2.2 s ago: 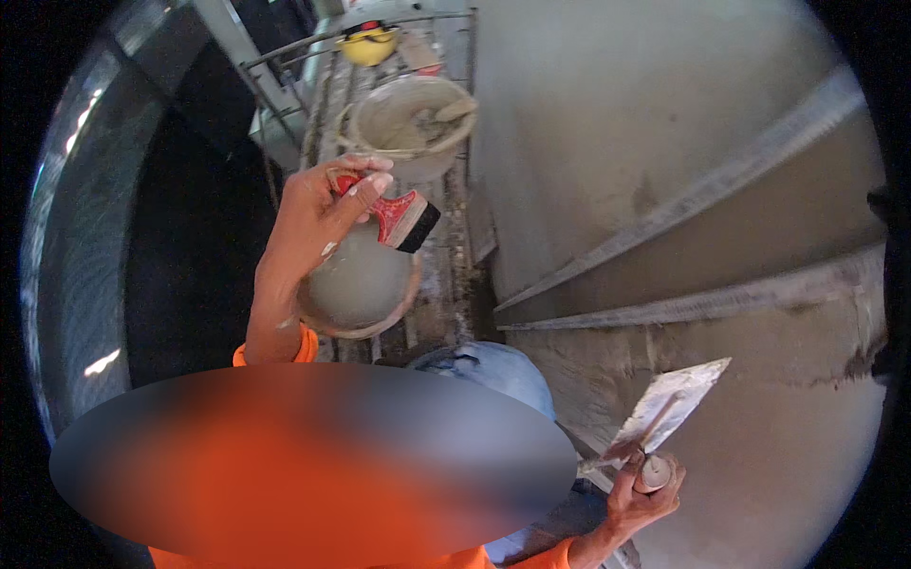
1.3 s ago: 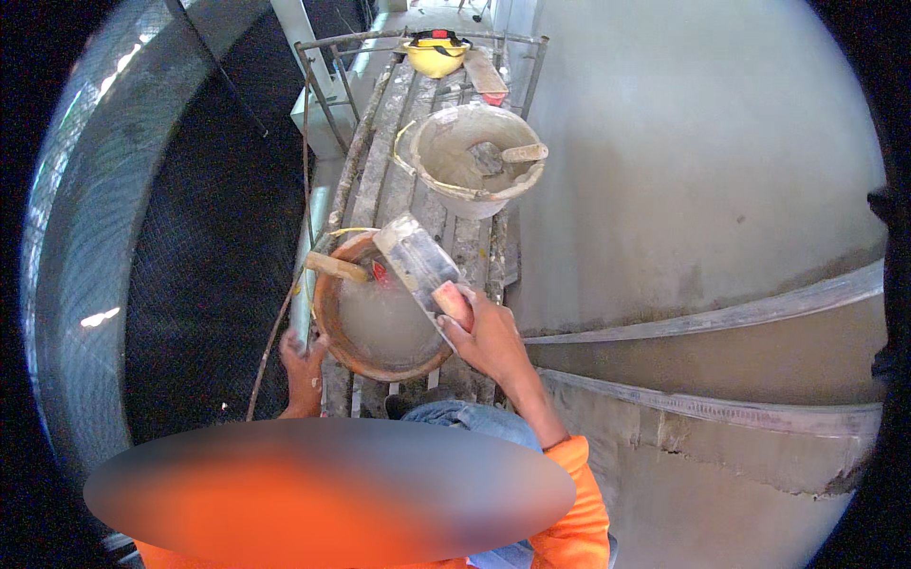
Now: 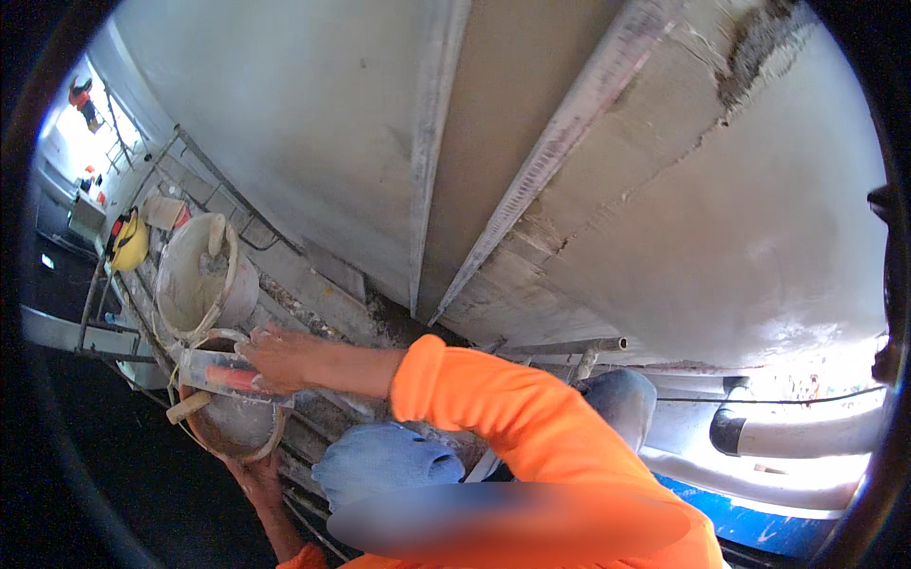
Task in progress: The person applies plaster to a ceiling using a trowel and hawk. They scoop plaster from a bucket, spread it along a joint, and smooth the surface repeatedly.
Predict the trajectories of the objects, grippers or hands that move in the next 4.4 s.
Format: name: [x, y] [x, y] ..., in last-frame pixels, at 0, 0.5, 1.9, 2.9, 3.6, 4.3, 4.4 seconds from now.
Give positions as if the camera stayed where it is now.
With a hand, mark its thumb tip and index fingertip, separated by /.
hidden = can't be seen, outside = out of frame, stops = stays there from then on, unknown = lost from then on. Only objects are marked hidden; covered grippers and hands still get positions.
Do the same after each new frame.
long aluminium straightedge: [548, 154] [548, 154] outside outside [501, 20] [510, 34] [508, 32]
left hand: [228, 454]/[235, 426] [331, 472]/[329, 478] unknown
right hand: [258, 385]/[247, 356] [798, 175]/[762, 97] [472, 242]/[451, 256] [473, 216]/[453, 206] [472, 212]/[453, 203] stops

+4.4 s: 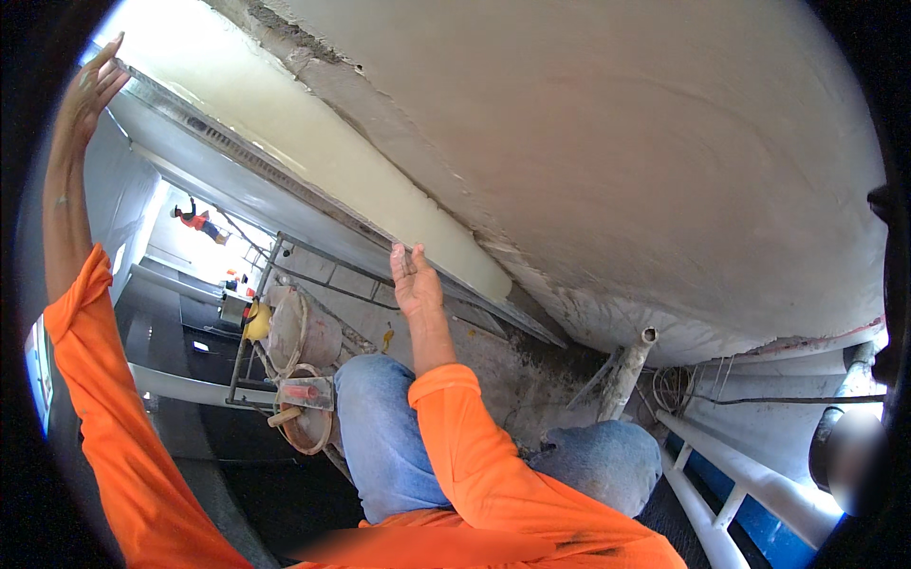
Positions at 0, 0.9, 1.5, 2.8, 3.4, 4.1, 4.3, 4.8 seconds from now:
long aluminium straightedge: [270, 168] [251, 140] [241, 120] [240, 116] [245, 119] [254, 108] [258, 107] [265, 103]
left hand: [113, 40]/[115, 40] [128, 37]/[127, 55] [132, 33]/[129, 54] [131, 34]/[127, 54] [131, 37]/[134, 48] [139, 19]/[129, 48] [142, 14]/[129, 46] [145, 9]/[119, 46]
right hand: [420, 243]/[411, 243] [432, 244]/[420, 243] [439, 240]/[424, 244] [436, 241]/[420, 240] [433, 241]/[420, 239] [445, 232]/[429, 239] stops

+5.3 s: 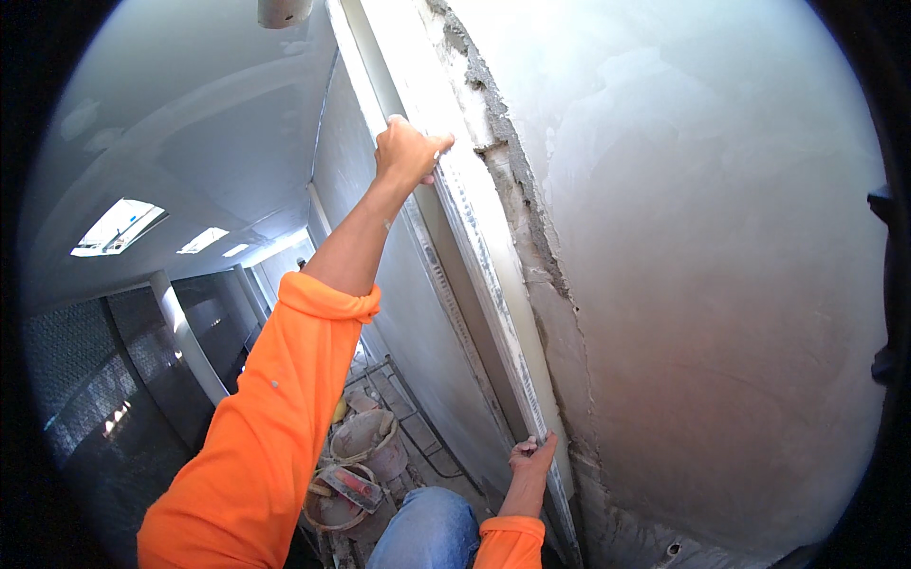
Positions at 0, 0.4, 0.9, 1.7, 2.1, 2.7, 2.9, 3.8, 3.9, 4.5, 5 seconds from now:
long aluminium straightedge: [491, 282] [479, 282] [472, 282] [467, 297] [450, 379] [419, 406] [413, 411] [396, 386] [394, 384] [393, 315] [408, 296]
left hand: [453, 137]/[415, 141] [438, 144]/[420, 160] [433, 147]/[420, 161] [436, 191]/[418, 203] [406, 262]/[387, 259] [379, 323]/[373, 316] [372, 324]/[367, 317] [364, 300]/[357, 293] [368, 301]/[361, 294] [401, 306]/[392, 302] [419, 302]/[409, 302]
right hand: [556, 429]/[541, 434] [548, 432]/[535, 432] [547, 435]/[533, 428] [548, 454]/[533, 449] [534, 495]/[509, 500] [542, 524]/[535, 540] [542, 532]/[539, 549] [547, 556]/[550, 568] [550, 557]/[553, 568] [567, 556]/[574, 567] [565, 557]/[569, 561]

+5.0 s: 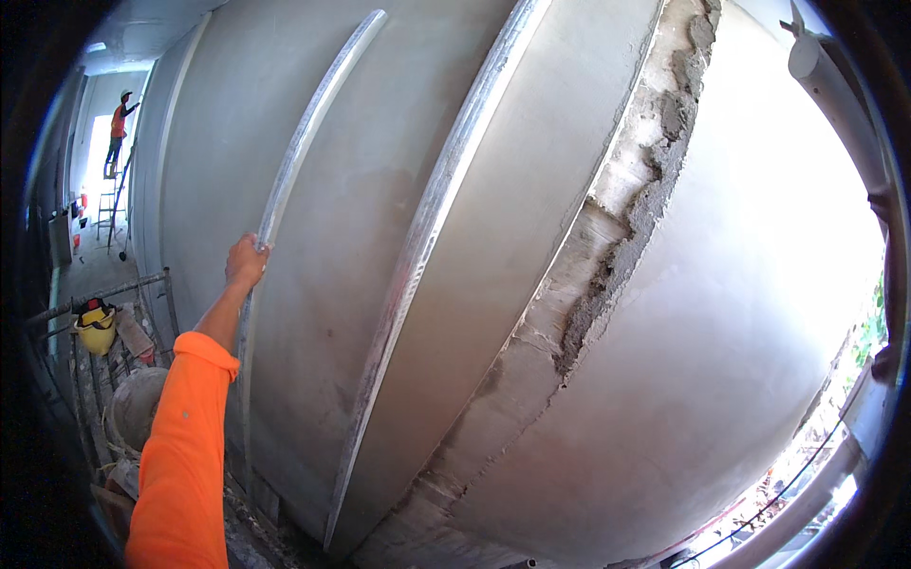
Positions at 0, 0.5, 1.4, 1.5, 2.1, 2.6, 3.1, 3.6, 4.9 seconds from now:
orange water bucket: [120, 509] [120, 509] [120, 509] [120, 509] [120, 509] [120, 509] [120, 509] [120, 509] [170, 538]
white plaster bucket: [139, 410] [139, 410] [139, 410] [139, 410] [139, 410] [139, 410] [139, 410] [139, 410] [163, 419]
long aluminium straightedge: [266, 235] [268, 225] [412, 190] stops
left hand: [268, 246]/[253, 237] [273, 247]/[248, 225] [525, 295]/[557, 264] [524, 293]/[555, 264] [512, 295]/[527, 265] [518, 279]/[537, 254] [533, 371]/[558, 326] [550, 339]/[537, 254] outside/[166, 567]
right hand: outside outside [343, 566]/outside [339, 568]/outside [324, 562]/outside [317, 564]/outside outside outside [185, 425]/[192, 432]

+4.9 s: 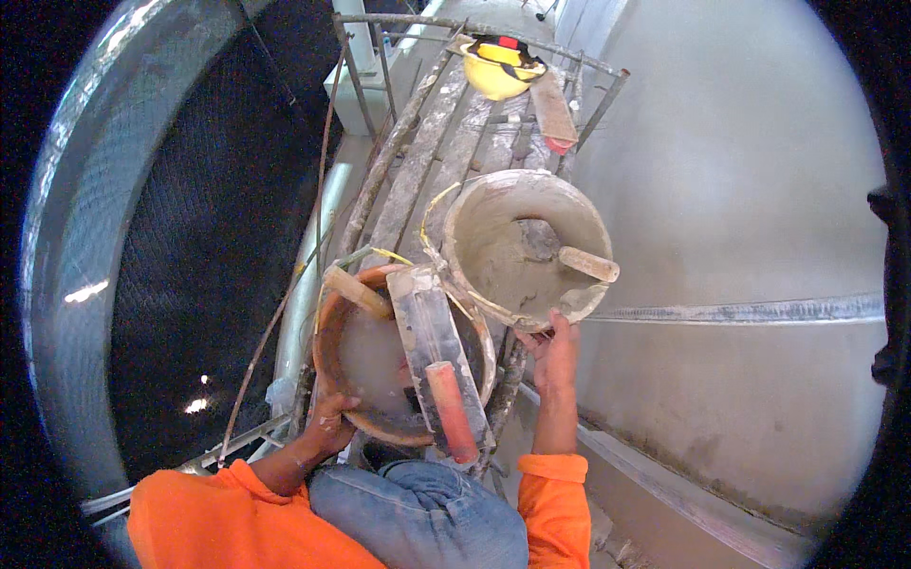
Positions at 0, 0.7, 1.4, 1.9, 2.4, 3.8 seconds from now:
orange water bucket: [399, 356] [405, 349] [411, 345] [404, 385] stops
white plaster bucket: [527, 249] [533, 250] [543, 241] [519, 277] stops
left hand: [352, 401]/[356, 376] [365, 378]/[366, 365] [366, 366]/[379, 352] [354, 394]/[333, 380] [385, 416]/[365, 395] [423, 460]/[400, 438]
right hand: [558, 308]/[553, 306] [563, 304]/[557, 293] [568, 307]/[566, 289] [497, 485]/[510, 482] [501, 521]/[501, 518] outside

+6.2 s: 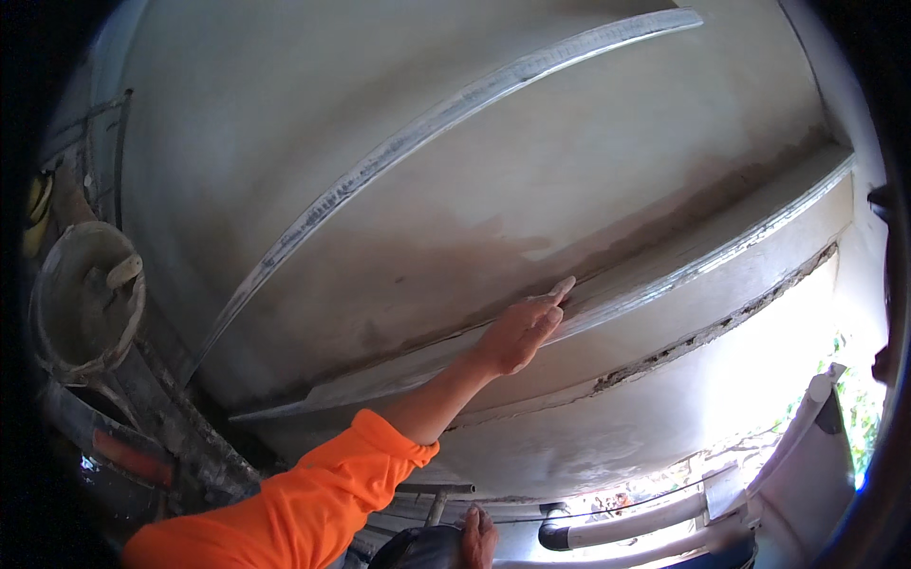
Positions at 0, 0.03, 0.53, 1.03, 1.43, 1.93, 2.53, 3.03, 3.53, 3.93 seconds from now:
long aluminium straightedge: [605, 310] [605, 310] [605, 310] [605, 310] [605, 310] [605, 310] [550, 318] [559, 316] [554, 315] [551, 314]
left hand: [559, 313]/[567, 283] [559, 313]/[567, 286] [555, 311]/[564, 291] [517, 283]/[527, 262] [396, 386]/[414, 383] [384, 382]/[404, 391] [372, 385]/[385, 385] stops
right hand: [474, 510]/[475, 507] [474, 510]/[475, 507] [471, 508]/[471, 506] [488, 480]/[498, 477] [652, 322]/[648, 317] [654, 283]/[666, 297] [627, 280]/[632, 306] [623, 279]/[627, 309] [621, 275]/[627, 309] [620, 272]/[637, 305]

